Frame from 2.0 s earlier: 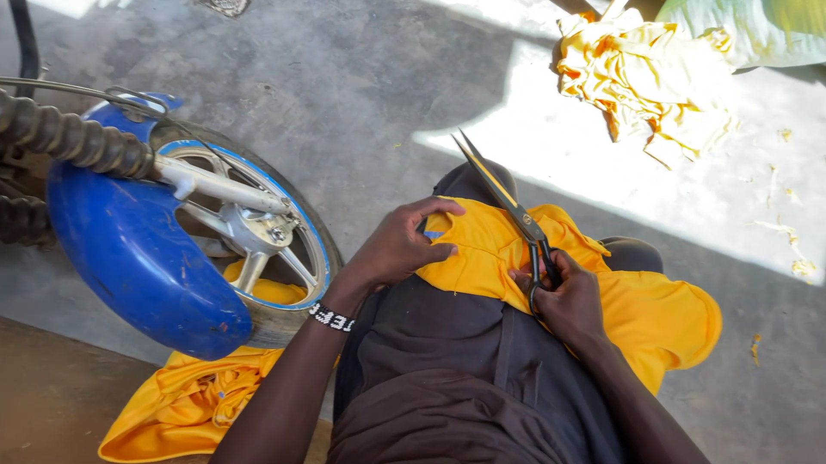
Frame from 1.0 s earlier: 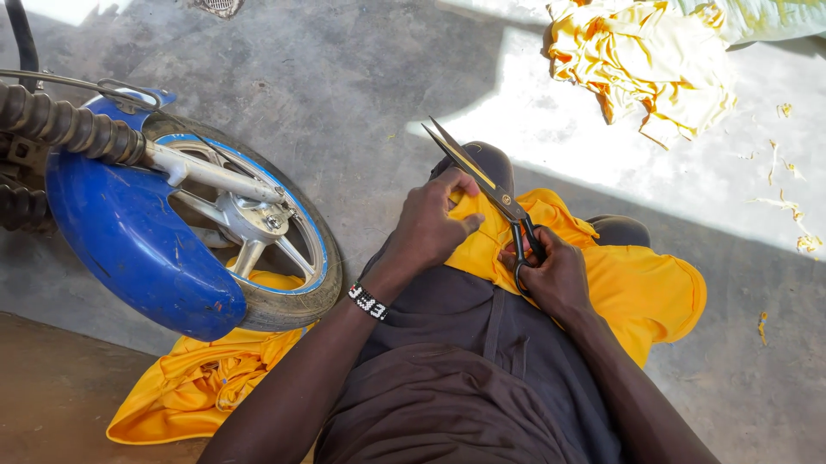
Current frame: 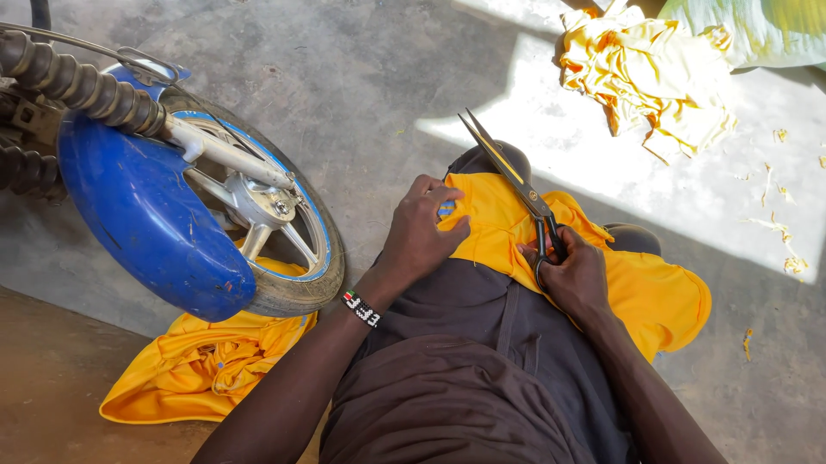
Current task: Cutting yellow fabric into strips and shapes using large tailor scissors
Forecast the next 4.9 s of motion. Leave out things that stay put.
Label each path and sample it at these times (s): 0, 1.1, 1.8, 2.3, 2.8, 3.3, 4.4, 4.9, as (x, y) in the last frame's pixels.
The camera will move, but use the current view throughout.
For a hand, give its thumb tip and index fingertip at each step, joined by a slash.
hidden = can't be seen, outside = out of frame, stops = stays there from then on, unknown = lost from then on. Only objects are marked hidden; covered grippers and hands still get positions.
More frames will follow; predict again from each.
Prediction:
large black-handled tailor scissors: (532, 197) (571, 236) (575, 243) (547, 238) (568, 242) (571, 240) (576, 230) (564, 231)
yellow garment with blue stripes: (574, 264) (556, 262) (551, 259) (548, 261) (552, 264) (548, 262) (555, 263) (557, 264)
left hand: (468, 219)/(459, 196) (443, 196)/(453, 200) (433, 193)/(445, 195) (435, 199)/(447, 200) (457, 226)/(463, 220) (441, 205)/(444, 212) stops
right hand: (519, 248)/(542, 250) (580, 297)/(621, 294) (601, 306)/(638, 296) (611, 298)/(614, 280) (582, 300)/(630, 304) (593, 308)/(645, 300) (608, 304)/(671, 279) (596, 304)/(659, 280)

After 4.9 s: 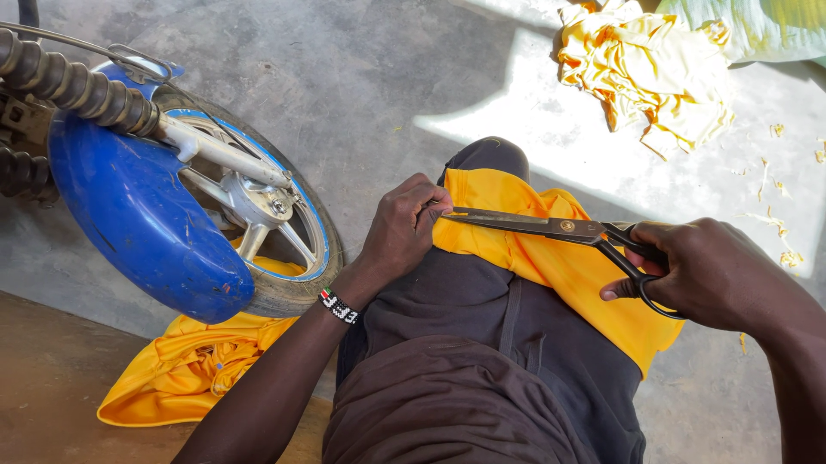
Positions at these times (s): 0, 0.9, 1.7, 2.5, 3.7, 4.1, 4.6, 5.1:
large black-handled tailor scissors: (568, 228) (546, 229) (545, 198) (551, 137) (533, 149) (533, 151) (540, 174) (580, 230)
yellow garment with blue stripes: (561, 262) (552, 260) (548, 247) (594, 257) (594, 262) (593, 264) (560, 261) (563, 260)
left hand: (442, 202)/(449, 207) (441, 203)/(446, 201) (421, 188)/(407, 191) (483, 198)/(511, 161) (478, 220)/(487, 198) (477, 200)/(484, 203) (449, 191)/(458, 197) (442, 184)/(456, 192)
right hand: (601, 302)/(664, 278) (588, 289)/(634, 274) (548, 264)/(605, 267) (517, 213)/(537, 215) (508, 207)/(522, 212) (508, 207)/(522, 214) (538, 242)/(570, 236) (624, 295)/(659, 282)

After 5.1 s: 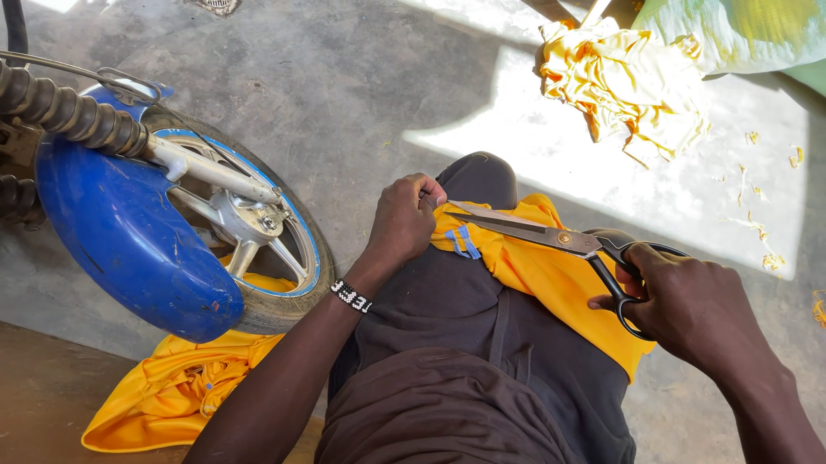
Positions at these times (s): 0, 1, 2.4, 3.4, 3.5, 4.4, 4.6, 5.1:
large black-handled tailor scissors: (564, 238) (510, 153) (552, 150) (584, 216) (579, 221) (579, 248) stops
yellow garment with blue stripes: (549, 268) (584, 269) (597, 272) (556, 267) (554, 268) (556, 271) stops
left hand: (429, 196)/(443, 204) (472, 196)/(474, 200) (505, 234)/(517, 218) (483, 224)/(494, 227) (474, 230)/(492, 227) (456, 199)/(461, 207) (460, 193)/(468, 202) (447, 201)/(478, 200)
right hand: (608, 301)/(641, 287) (477, 230)/(510, 232) (507, 219)/(521, 209) (572, 282)/(605, 285) (571, 287)/(607, 290) (597, 314)/(649, 309) (607, 315)/(658, 308) (608, 317)/(657, 306)

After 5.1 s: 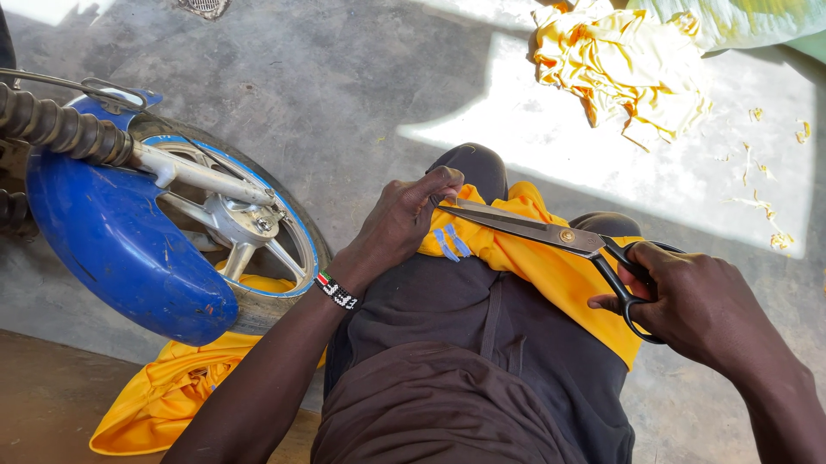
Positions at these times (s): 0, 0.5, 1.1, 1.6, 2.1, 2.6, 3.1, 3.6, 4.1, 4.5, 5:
large black-handled tailor scissors: (567, 237) (566, 236) (501, 135) (548, 153) (564, 157) (553, 177) (538, 182) (573, 168) (587, 169) (570, 155) (529, 183)
yellow garment with blue stripes: (545, 262) (544, 263) (581, 263) (619, 274) (619, 262) (614, 265) (614, 266) (617, 264) (629, 258) (615, 241) (590, 231)
left hand: (426, 194)/(457, 192) (424, 188)/(445, 188) (440, 218)/(445, 216) (508, 169)/(502, 188) (500, 163)/(502, 158) (492, 219)/(487, 213) (484, 215)/(465, 135) (480, 179)/(472, 181) (514, 164)/(511, 136) (482, 156)/(480, 144) (497, 187)/(470, 113)
right hand: (596, 305)/(645, 291) (596, 303)/(643, 290) (474, 209)/(495, 209) (497, 230)/(527, 233) (518, 221)/(544, 230) (522, 229)/(541, 235) (510, 244)/(529, 242) (527, 235)/(553, 235) (536, 230)/(563, 235) (527, 216)/(550, 222) (504, 239)/(527, 243)

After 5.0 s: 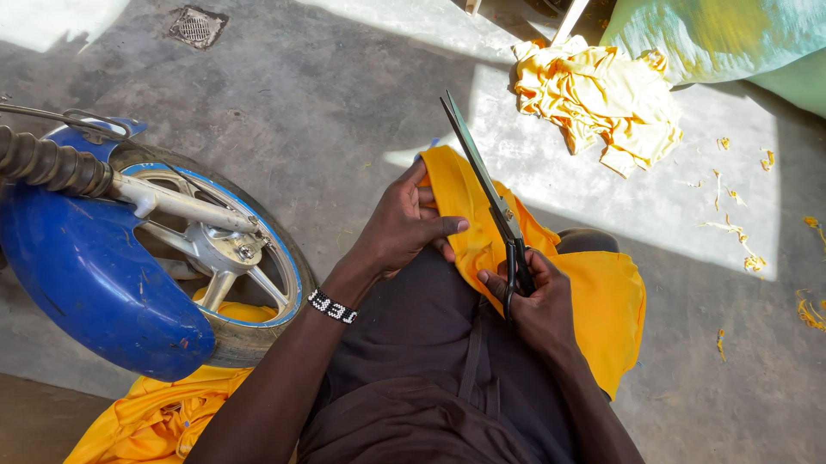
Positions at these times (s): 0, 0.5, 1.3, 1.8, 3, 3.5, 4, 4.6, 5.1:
large black-handled tailor scissors: (503, 217) (511, 232) (494, 249) (527, 283) (535, 298) (541, 294) (535, 297) (538, 297) (543, 302)
yellow garment with blue stripes: (561, 264) (552, 238) (538, 258) (543, 268) (551, 271) (551, 265) (552, 266) (553, 261) (559, 265)
left hand: (470, 224)/(445, 151) (469, 188)/(436, 101) (474, 230)/(443, 143) (502, 257)/(465, 176) (504, 264)/(490, 216) (497, 254)/(492, 200) (504, 259)/(496, 205) (505, 258)/(498, 213) (501, 248)/(501, 216)
right hand: (481, 271)/(503, 275) (488, 291)/(519, 294) (477, 311)/(505, 308) (514, 352)/(545, 346) (515, 375)/(574, 371) (521, 361)/(572, 366) (506, 369)/(569, 366) (506, 369)/(570, 361) (516, 372)/(579, 372)

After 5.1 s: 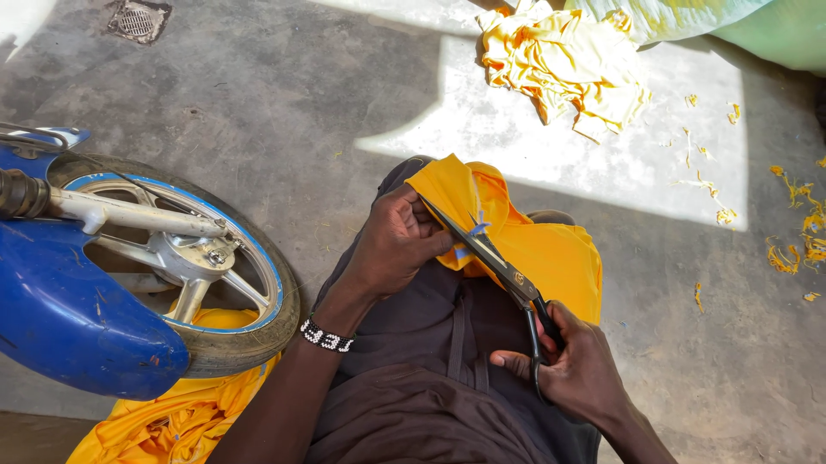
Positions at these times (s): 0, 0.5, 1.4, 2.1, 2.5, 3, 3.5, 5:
large black-handled tailor scissors: (515, 280) (517, 278) (529, 284) (522, 280) (516, 274) (508, 269) (532, 254) (535, 206)
yellow garment with blue stripes: (523, 242) (522, 242) (525, 244) (526, 243) (532, 247) (528, 246) (494, 250) (462, 268)
left hand: (463, 231)/(462, 197) (472, 251)/(462, 204) (483, 248)/(471, 213) (488, 262)/(476, 216) (490, 279)/(479, 228) (480, 282)/(466, 233) (381, 214)/(374, 192) (399, 221)/(411, 212)
right hand: (493, 353)/(554, 346) (502, 345)/(556, 346) (510, 360)/(570, 355) (504, 351)/(560, 347) (493, 348)/(552, 342) (487, 344)/(545, 334) (519, 322)/(559, 318) (508, 268)/(528, 265)

